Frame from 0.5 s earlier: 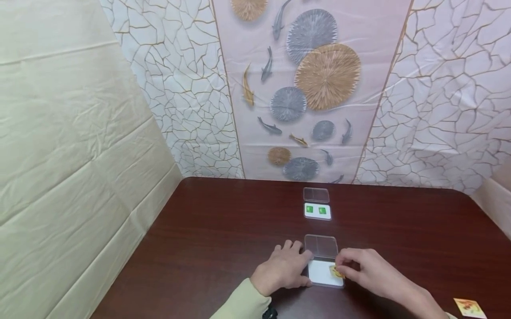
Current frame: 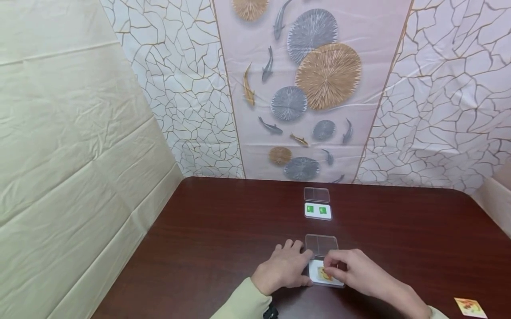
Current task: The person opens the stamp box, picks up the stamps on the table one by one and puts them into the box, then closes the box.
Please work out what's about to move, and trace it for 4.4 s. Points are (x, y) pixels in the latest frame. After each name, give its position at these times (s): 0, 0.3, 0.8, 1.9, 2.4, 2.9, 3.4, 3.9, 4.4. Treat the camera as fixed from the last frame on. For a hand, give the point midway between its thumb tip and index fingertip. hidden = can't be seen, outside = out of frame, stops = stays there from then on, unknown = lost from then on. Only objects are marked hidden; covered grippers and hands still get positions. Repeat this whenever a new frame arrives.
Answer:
right hand: (329, 270) (326, 268) (323, 265) (325, 265) (331, 263) (342, 265) (360, 271) (380, 272) (410, 276)

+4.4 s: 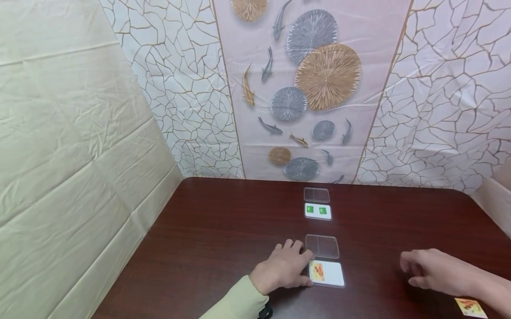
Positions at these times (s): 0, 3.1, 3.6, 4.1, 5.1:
yellow-orange stamp: (470, 307) hidden hidden (441, 290) (407, 277)

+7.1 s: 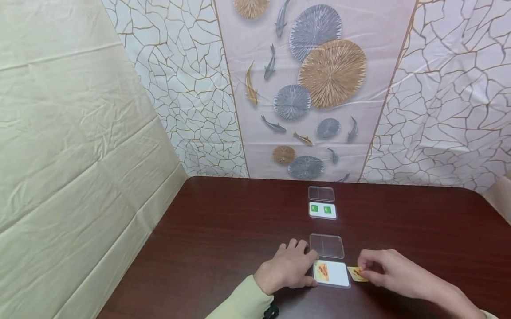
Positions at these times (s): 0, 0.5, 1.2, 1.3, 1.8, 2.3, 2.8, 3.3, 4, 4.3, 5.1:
yellow-orange stamp: (358, 274) (348, 275) (342, 273) stops
left hand: (322, 271) (322, 270) (322, 270) (322, 270) (322, 270) (322, 270) (323, 270) (320, 259) (323, 241) stops
right hand: (364, 272) (354, 274) (350, 270) (349, 269) (348, 273) (347, 272) (349, 270) (348, 253) (341, 244) stops

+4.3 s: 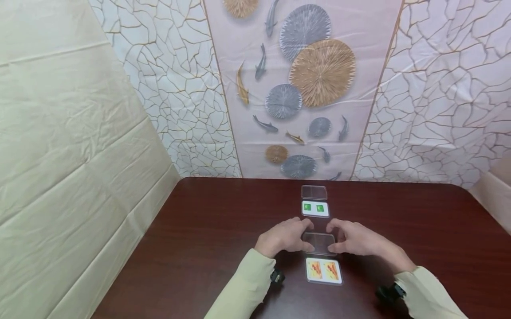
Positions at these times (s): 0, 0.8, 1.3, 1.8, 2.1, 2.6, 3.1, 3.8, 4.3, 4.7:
left hand: (317, 239) (316, 241) (317, 242) (315, 243) (314, 245) (313, 245) (312, 244) (314, 246) (316, 248) (316, 250)
right hand: (331, 240) (331, 244) (331, 244) (331, 244) (330, 245) (329, 244) (325, 244) (327, 248) (331, 250) (331, 253)

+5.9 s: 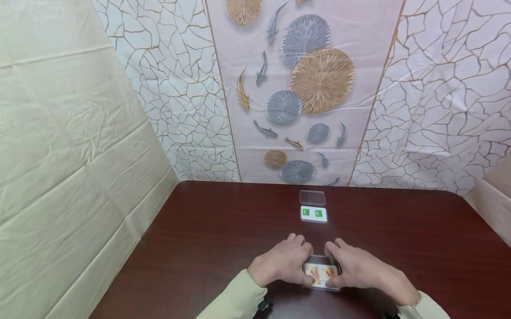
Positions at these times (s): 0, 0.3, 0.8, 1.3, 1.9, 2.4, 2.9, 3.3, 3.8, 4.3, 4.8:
left hand: (314, 270) (313, 272) (314, 274) (315, 275) (315, 277) (315, 277) (314, 277) (315, 276) (315, 277) (316, 260) (318, 246)
right hand: (330, 271) (330, 274) (330, 275) (330, 277) (331, 279) (331, 278) (330, 278) (330, 278) (331, 277) (332, 266) (333, 251)

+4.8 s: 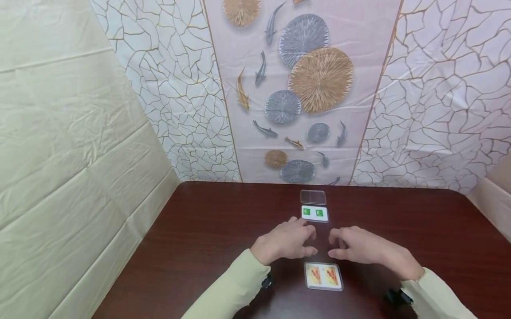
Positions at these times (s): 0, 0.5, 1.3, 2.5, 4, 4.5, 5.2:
left hand: (318, 245) (317, 224) (312, 206) (309, 196) stops
right hand: (333, 251) (335, 237) (334, 216) (326, 196) (323, 198) stops

